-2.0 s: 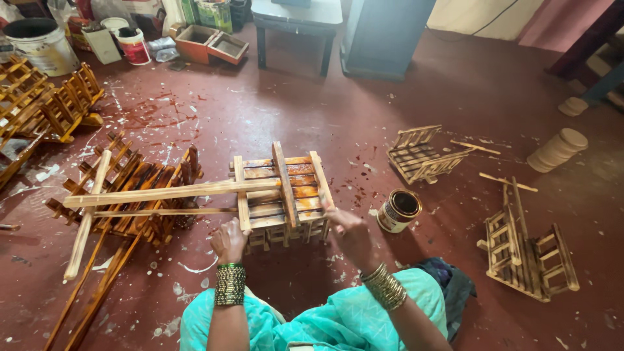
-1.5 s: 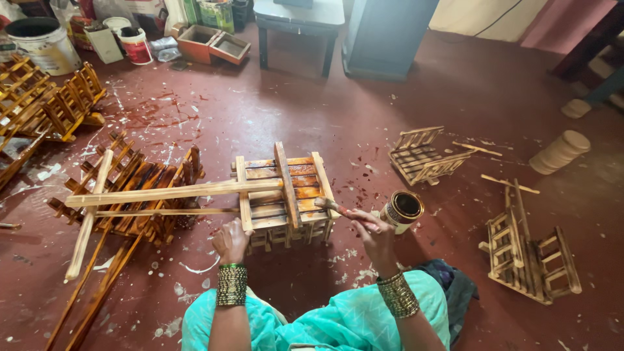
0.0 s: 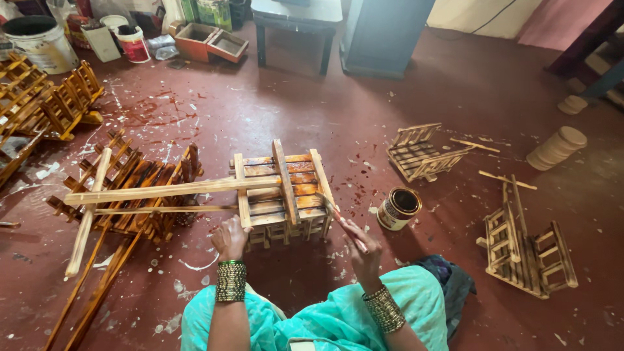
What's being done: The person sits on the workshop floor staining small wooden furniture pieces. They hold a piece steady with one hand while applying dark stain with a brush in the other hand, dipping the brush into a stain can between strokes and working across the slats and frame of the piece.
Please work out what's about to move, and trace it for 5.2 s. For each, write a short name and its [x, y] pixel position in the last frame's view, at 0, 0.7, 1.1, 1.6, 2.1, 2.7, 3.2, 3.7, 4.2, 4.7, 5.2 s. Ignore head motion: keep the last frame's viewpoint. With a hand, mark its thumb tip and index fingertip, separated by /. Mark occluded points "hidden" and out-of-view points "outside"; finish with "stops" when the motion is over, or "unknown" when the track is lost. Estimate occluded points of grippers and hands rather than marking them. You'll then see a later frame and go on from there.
red-handled paintbrush: [341, 220] [319, 243] [319, 246] [347, 238] [414, 206] [408, 202] [388, 203] [396, 205] [414, 208] [409, 209] [403, 210]
open can of dark stain: [399, 209] [399, 209] [399, 209] [399, 209] [399, 209] [394, 209] [369, 212] stops
left hand: [254, 226]/[237, 225] [253, 225]/[237, 223] [253, 223]/[236, 221] [248, 223]/[232, 219] [244, 228]/[229, 224] [240, 234]/[226, 231] [239, 235]/[226, 228] [241, 233]/[227, 228] stops
right hand: [345, 235]/[345, 223] [326, 265]/[322, 253] [327, 269]/[322, 258] [363, 256]/[350, 244] [412, 206]/[411, 201] [403, 194]/[404, 193] [386, 199]/[385, 196] [397, 203]/[397, 198] [421, 212]/[422, 204] [414, 211]/[414, 204] [411, 211]/[411, 206]

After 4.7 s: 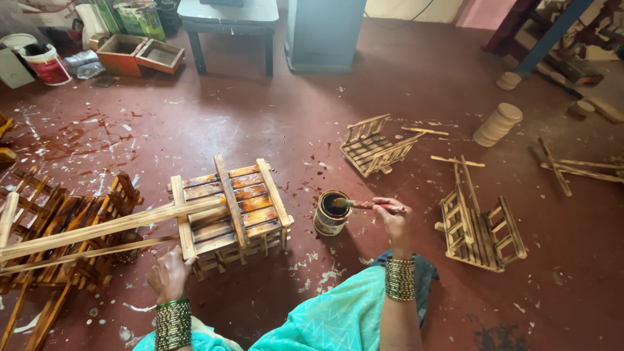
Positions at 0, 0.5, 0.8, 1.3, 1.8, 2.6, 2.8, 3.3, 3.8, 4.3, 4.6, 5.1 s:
red-handled paintbrush: [370, 206] [365, 207] [371, 206] [378, 209] [383, 213] [384, 208] [369, 201] [289, 204] [293, 192] [297, 197] [282, 209] [284, 215]
right hand: [375, 207]/[374, 200] [373, 207]/[372, 201] [383, 207]/[382, 201] [401, 203]/[398, 205] [408, 205]/[404, 214] [409, 202]/[407, 205] [392, 200]/[390, 197] [303, 201]/[299, 196] [296, 193]/[297, 186] [299, 194]/[299, 188] [289, 201]/[286, 198] [295, 210]/[292, 204]

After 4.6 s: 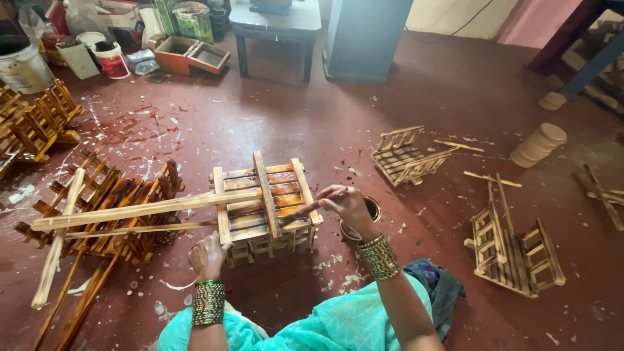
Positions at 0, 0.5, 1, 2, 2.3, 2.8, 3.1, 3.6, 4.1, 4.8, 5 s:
red-handled paintbrush: [312, 207] [314, 213] [315, 213] [296, 240] [304, 254] [304, 246] [305, 207] [312, 223] [298, 179] [302, 205] [304, 221]
left hand: [235, 243]/[220, 239] [234, 243]/[218, 239] [234, 241]/[217, 240] [238, 240]/[221, 239] [239, 240]/[222, 239] [241, 239]/[224, 238] [241, 238]/[225, 237] [238, 239]/[219, 221] [227, 241]/[211, 229] [213, 242]/[201, 230] [217, 237]/[205, 227]
right hand: [319, 200]/[316, 196] [324, 209]/[322, 203] [319, 211]/[320, 207] [296, 261]/[292, 245] [301, 274]/[298, 261] [304, 264]/[300, 251] [308, 224]/[299, 210] [320, 235]/[317, 226] [303, 186]/[303, 173] [307, 204]/[306, 196] [313, 221]/[312, 212]

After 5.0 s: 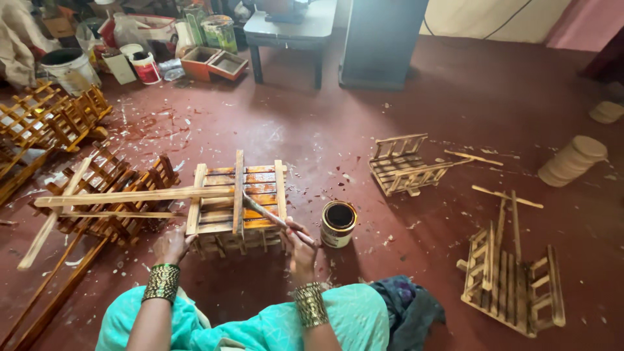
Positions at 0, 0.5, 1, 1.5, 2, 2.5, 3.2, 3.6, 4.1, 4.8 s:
red-handled paintbrush: [279, 221] [301, 196] [288, 170] [300, 195] [310, 239] [324, 182] [307, 178] [309, 209] [313, 239] [317, 253]
left hand: [203, 230]/[195, 219] [219, 221]/[205, 214] [234, 236]/[218, 222] [236, 235]/[220, 222] [234, 235]/[220, 224] [232, 236]/[216, 221] [230, 239]/[214, 224] [228, 236]/[213, 223] stops
right hand: [288, 223]/[288, 214] [308, 205]/[299, 200] [293, 179]/[284, 174] [309, 209]/[301, 205] [323, 262]/[315, 256] [328, 183]/[332, 178] [310, 175]/[315, 174] [313, 209]/[316, 208] [316, 242]/[320, 237] [321, 257]/[326, 253]

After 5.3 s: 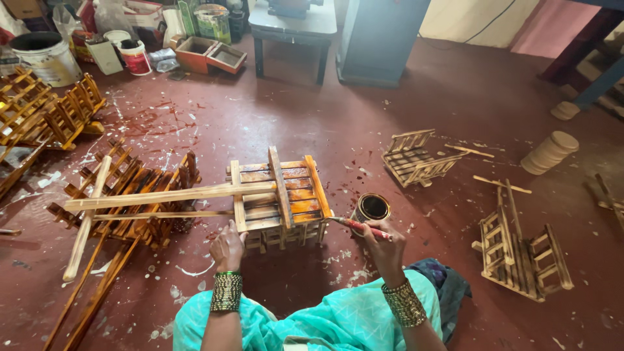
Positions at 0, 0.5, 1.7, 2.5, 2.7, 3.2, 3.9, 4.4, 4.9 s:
red-handled paintbrush: [359, 227] [361, 230] [329, 236] [318, 246] [329, 245] [318, 252] [368, 228] [349, 239] [350, 236]
right hand: [366, 225]/[367, 222] [365, 233]/[369, 228] [336, 233]/[338, 233] [319, 250]/[324, 245] [331, 250]/[336, 244] [321, 262]/[325, 256] [374, 236]/[379, 231] [352, 249]/[356, 241] [352, 242]/[354, 233]

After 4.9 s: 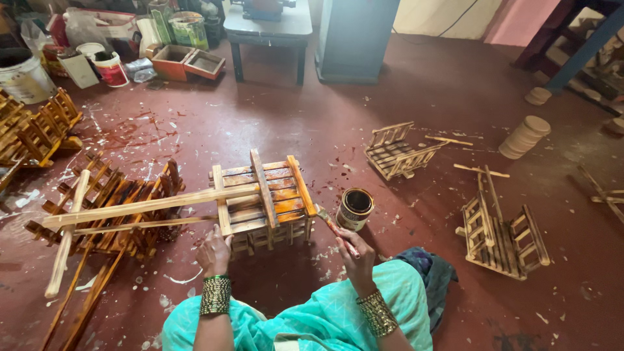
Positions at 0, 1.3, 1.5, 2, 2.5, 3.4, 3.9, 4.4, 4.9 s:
red-handled paintbrush: [337, 231] [350, 230] [346, 235] [334, 247] [314, 245] [297, 254] [315, 250] [328, 245] [288, 257]
right hand: [339, 237]/[341, 228] [357, 241]/[353, 233] [350, 245]/[349, 236] [333, 265]/[327, 255] [318, 273]/[307, 263] [299, 283]/[290, 277] [323, 280]/[311, 272] [332, 271]/[321, 262] [294, 287]/[284, 283]

